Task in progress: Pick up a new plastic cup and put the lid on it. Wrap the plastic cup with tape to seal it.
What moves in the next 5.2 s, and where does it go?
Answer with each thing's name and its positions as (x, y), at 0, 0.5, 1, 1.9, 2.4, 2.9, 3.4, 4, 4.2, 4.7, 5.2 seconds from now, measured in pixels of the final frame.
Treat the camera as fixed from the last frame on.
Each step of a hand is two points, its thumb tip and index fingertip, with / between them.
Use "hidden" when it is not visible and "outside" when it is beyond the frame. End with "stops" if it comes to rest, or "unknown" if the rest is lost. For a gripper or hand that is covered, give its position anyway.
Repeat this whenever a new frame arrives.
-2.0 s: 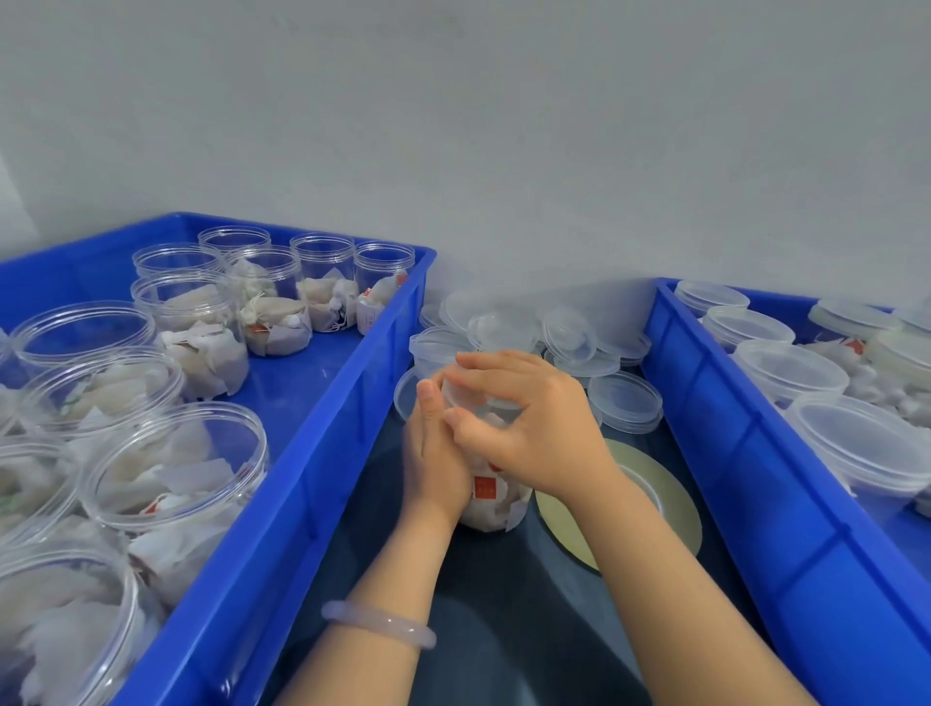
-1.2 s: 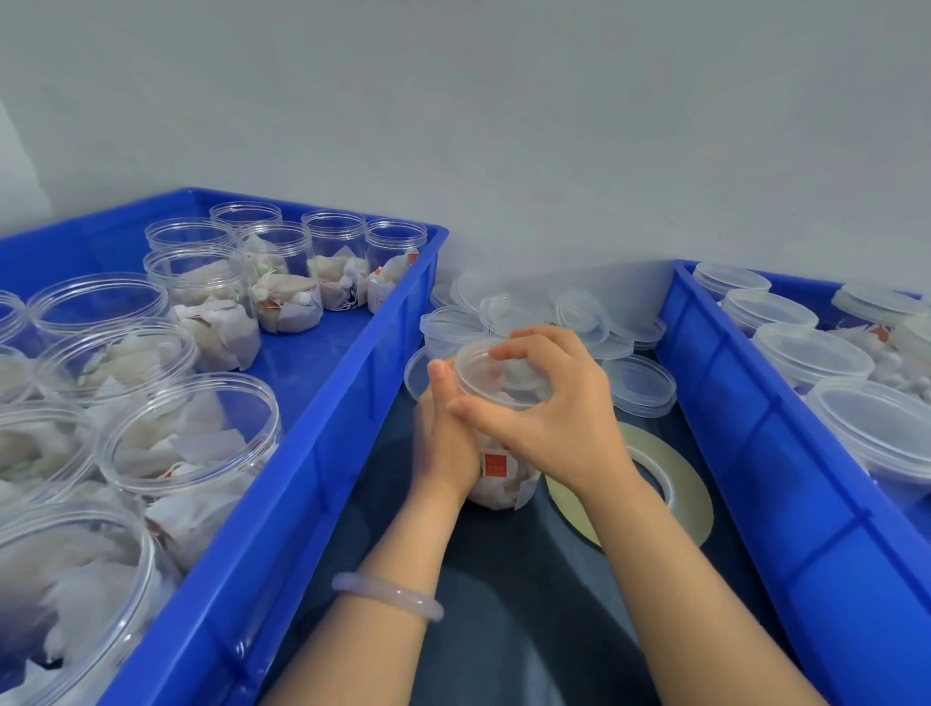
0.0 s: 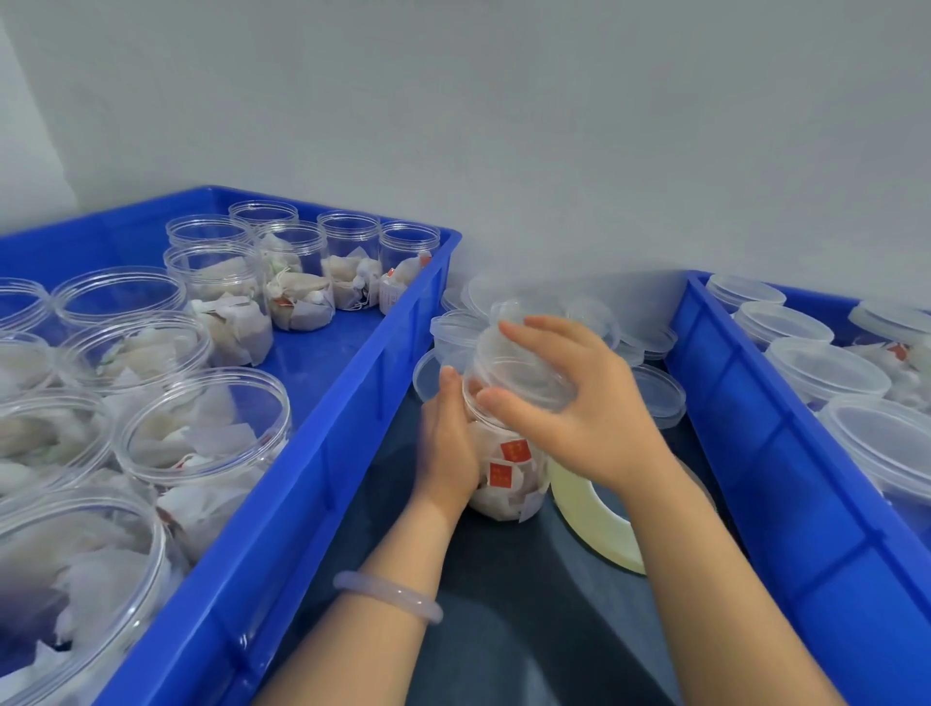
clear plastic cup with tea bags: (508, 460) (507, 464) (506, 465) (511, 453) (506, 463) (507, 457) (490, 418) (499, 414) stops
translucent round plastic lid: (525, 367) (509, 382) (508, 384) (514, 386) (508, 383) (508, 383) (495, 362) stops
yellowish roll of clear tape: (618, 507) (618, 507) (618, 507) (618, 507) (618, 507) (618, 507) (644, 502) (620, 486) (620, 482) (625, 476) (644, 483)
left hand: (449, 360)/(511, 359) (443, 361)/(511, 370) (444, 362)/(514, 371) (441, 364)/(507, 372) (441, 356)/(508, 375) (542, 467)/(538, 405) (536, 451)/(432, 362) (559, 496)/(560, 446) (556, 485)/(561, 463) (554, 484)/(562, 506) (567, 488)/(567, 495)
right hand: (471, 396)/(491, 320) (455, 424)/(477, 342) (453, 436)/(533, 361) (536, 353)/(548, 318) (458, 416)/(500, 335) (457, 408)/(519, 327) (538, 510)/(587, 447) (558, 523)/(583, 442) (562, 517)/(584, 446) (567, 498)/(564, 454) (573, 494)/(546, 478)

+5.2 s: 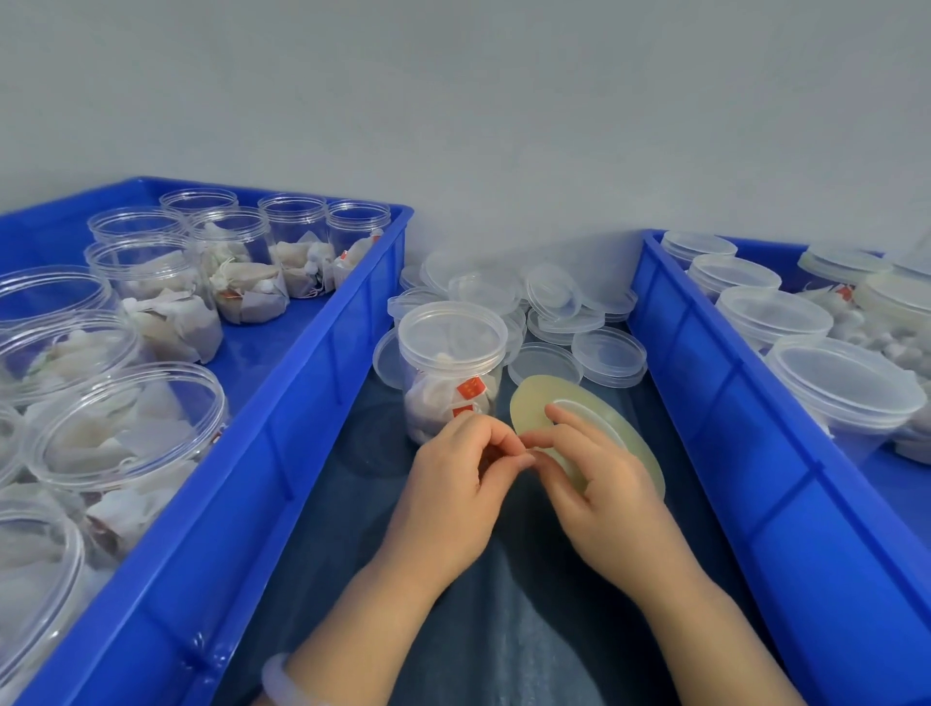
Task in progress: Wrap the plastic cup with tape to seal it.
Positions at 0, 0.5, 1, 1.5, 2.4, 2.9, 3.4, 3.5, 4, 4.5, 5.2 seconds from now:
clear plastic cup with tea bags: (451, 384) (451, 384) (455, 457) (453, 458) (461, 456) (466, 462) (451, 465) (446, 464) (443, 472) (454, 483) (458, 460)
translucent round plastic lid: (452, 335) (452, 335) (457, 366) (456, 369) (458, 366) (459, 366) (457, 377) (442, 372) (434, 374) (448, 379) (447, 370)
yellowish roll of clear tape: (585, 437) (575, 382) (562, 426) (558, 427) (561, 415) (564, 407) (569, 404) (587, 428) (534, 380) (538, 381) (591, 416)
left hand: (527, 452)/(525, 459) (499, 381)/(445, 296) (478, 396)/(439, 326) (485, 405)/(442, 331) (499, 386)/(439, 328) (483, 405)/(445, 344) (522, 440)/(456, 341) (487, 418)/(445, 338) (449, 392)/(426, 344) (450, 407)/(446, 354) (521, 409)/(433, 321)
right hand: (534, 458)/(506, 445) (536, 382)/(527, 393) (508, 397)/(517, 411) (496, 398)/(520, 420) (492, 383)/(518, 398) (493, 393)/(525, 390) (486, 418)/(509, 379) (500, 435)/(495, 375) (511, 378)/(510, 380) (507, 386)/(513, 369) (488, 389)/(494, 342)

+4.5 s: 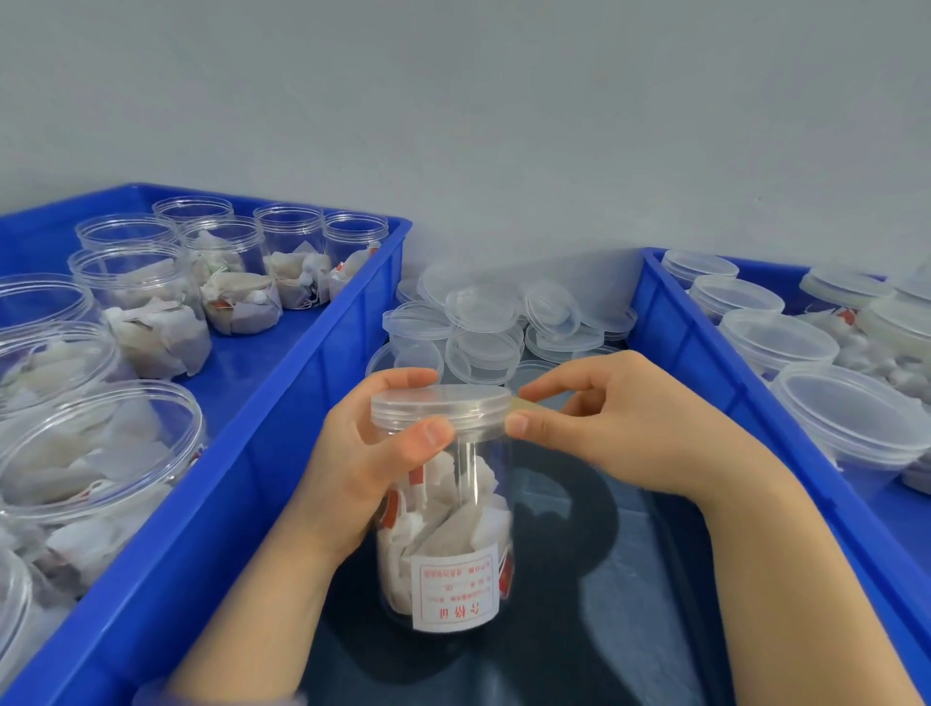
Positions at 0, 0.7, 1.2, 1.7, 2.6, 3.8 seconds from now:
clear plastic cup with tea bags: (444, 515) (449, 492) (447, 517) (449, 534) (439, 480) (463, 512)
translucent round plastic lid: (441, 403) (440, 394) (440, 403) (452, 423) (431, 387) (460, 406)
yellowish roll of clear tape: (535, 412) (588, 450) (537, 411) (609, 464) (580, 460) (614, 465)
left hand: (441, 436)/(439, 376) (516, 440)/(426, 341) (460, 439)/(434, 350) (461, 461)/(463, 375) (489, 433)/(398, 339) (506, 451)/(436, 342)
right hand: (502, 415)/(509, 393) (482, 418)/(490, 363) (514, 415)/(509, 401) (526, 454)/(500, 390) (487, 456)/(476, 363) (510, 437)/(513, 382)

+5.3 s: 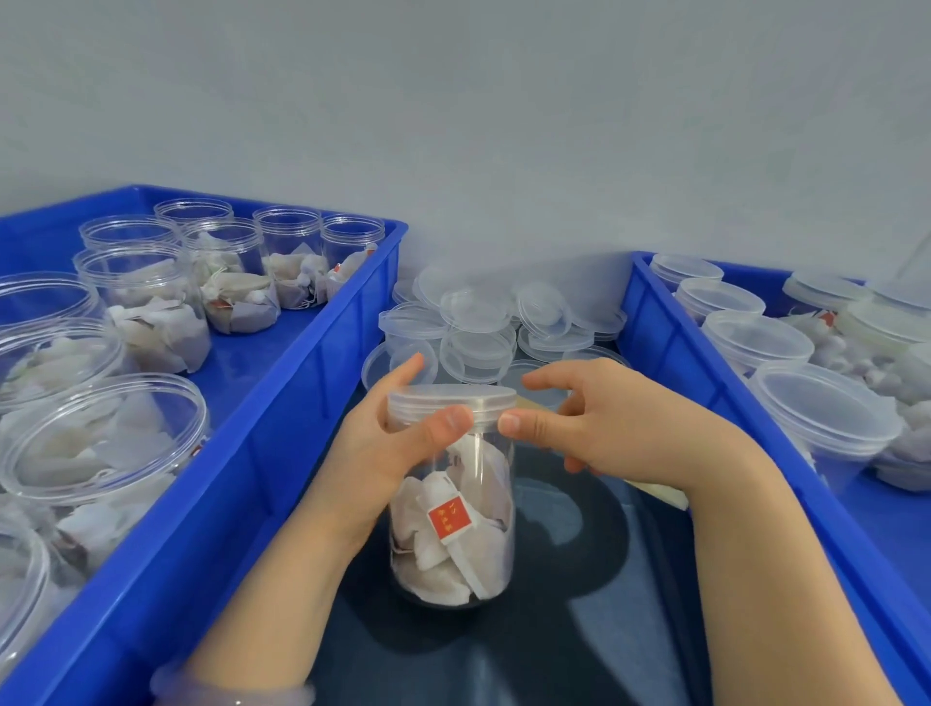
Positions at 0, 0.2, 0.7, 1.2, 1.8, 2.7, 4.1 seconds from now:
clear plastic cup with tea bags: (451, 501) (462, 476) (444, 480) (444, 488) (445, 480) (448, 481) (447, 500)
translucent round plastic lid: (451, 400) (456, 385) (433, 387) (433, 392) (437, 389) (439, 389) (444, 395)
yellowish roll of clear tape: (604, 454) (605, 451) (589, 450) (586, 449) (590, 452) (589, 458) (544, 404)
left hand: (470, 428)/(436, 351) (492, 421)/(434, 354) (478, 418)/(411, 349) (495, 414)/(408, 346) (499, 418)/(411, 344) (483, 426)/(412, 344) (468, 424)/(437, 364)
right hand: (497, 416)/(501, 369) (478, 411)/(506, 375) (480, 447)/(482, 351) (490, 404)/(477, 353) (489, 401)/(478, 358) (491, 402)/(478, 359) (511, 410)/(498, 376)

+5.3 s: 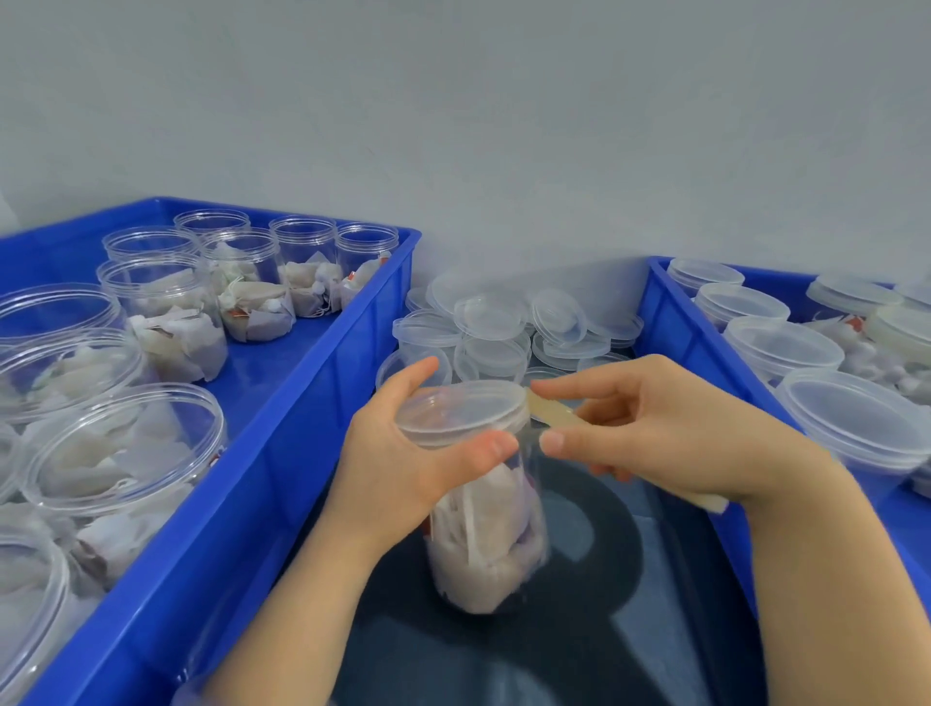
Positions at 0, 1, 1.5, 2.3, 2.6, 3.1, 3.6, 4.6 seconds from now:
clear plastic cup with tea bags: (479, 509) (477, 505) (466, 522) (462, 550) (464, 571) (472, 584) (475, 593) (470, 467)
translucent round plastic lid: (463, 409) (464, 407) (463, 420) (497, 444) (509, 461) (523, 460) hidden hidden
yellowish roll of clear tape: (623, 451) (623, 453) (624, 465) (602, 496) (590, 504) (607, 475) (622, 474) (633, 455)
left hand: (508, 456)/(446, 347) (541, 453)/(451, 352) (504, 476)/(453, 349) (554, 501)/(509, 431) (561, 508)/(570, 415) (557, 483)/(559, 447) (557, 462)/(554, 447) (529, 428)/(542, 396)
right hand: (534, 448)/(511, 389) (494, 445)/(509, 376) (547, 465)/(506, 391) (520, 516)/(510, 400) (521, 541)/(523, 422) (532, 507)/(547, 500) (544, 512)/(544, 532) (540, 425)/(526, 413)

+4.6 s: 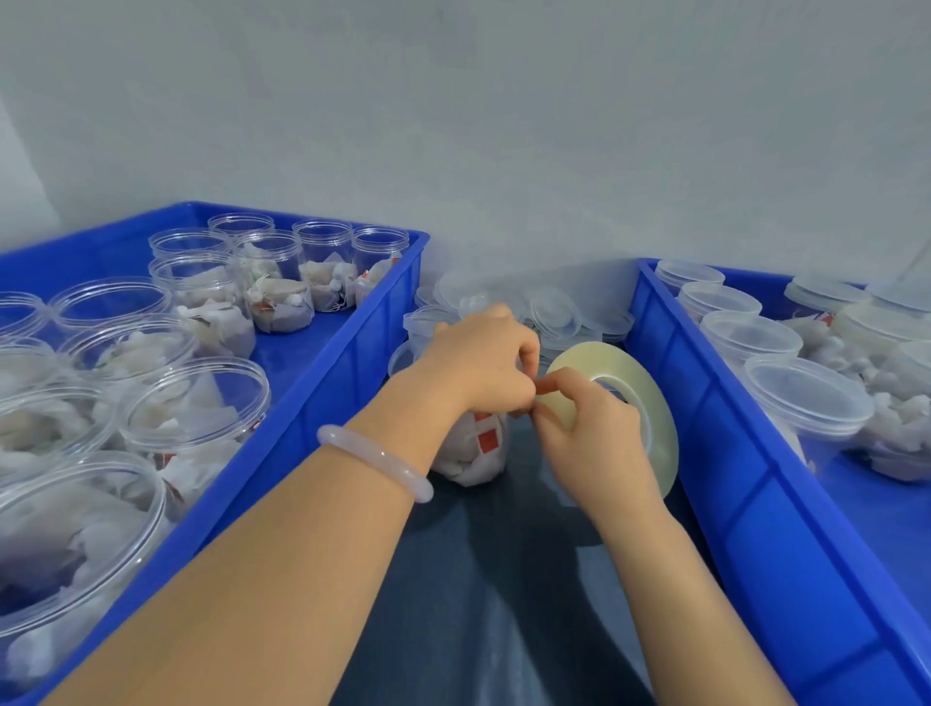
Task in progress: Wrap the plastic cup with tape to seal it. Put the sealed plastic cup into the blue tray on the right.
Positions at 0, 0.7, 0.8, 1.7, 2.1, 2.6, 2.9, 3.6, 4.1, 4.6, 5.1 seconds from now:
clear plastic cup with tea bags: (471, 437) (480, 430) (482, 427) (466, 414) (464, 429) (464, 429) (473, 422) (461, 447) (456, 454) (480, 468) (819, 330)
translucent round plastic lid: hidden hidden hidden (463, 360) (465, 373) (464, 374) (472, 368) (466, 391) (460, 396) (483, 407) (866, 224)
yellowish roll of clear tape: (608, 422) (579, 470) (575, 454) (574, 444) stops
left hand: (523, 403)/(534, 376) (510, 365)/(505, 359) (523, 380)/(520, 377) (447, 366)/(446, 348) (420, 365)/(452, 357) (420, 362)/(454, 359) (445, 368)/(447, 337) (440, 342)/(455, 365) (417, 309)/(465, 347) (454, 342)/(492, 353) (825, 98)/(882, 135)
right hand: (532, 400)/(520, 391) (513, 460)/(501, 463) (508, 438)/(502, 435) (499, 453)/(533, 390) (471, 427)/(496, 351) (494, 406)/(493, 366) (502, 324)/(476, 332) (534, 322)/(508, 330) (501, 327)/(487, 347) (529, 331)/(498, 346) outside/(890, 115)

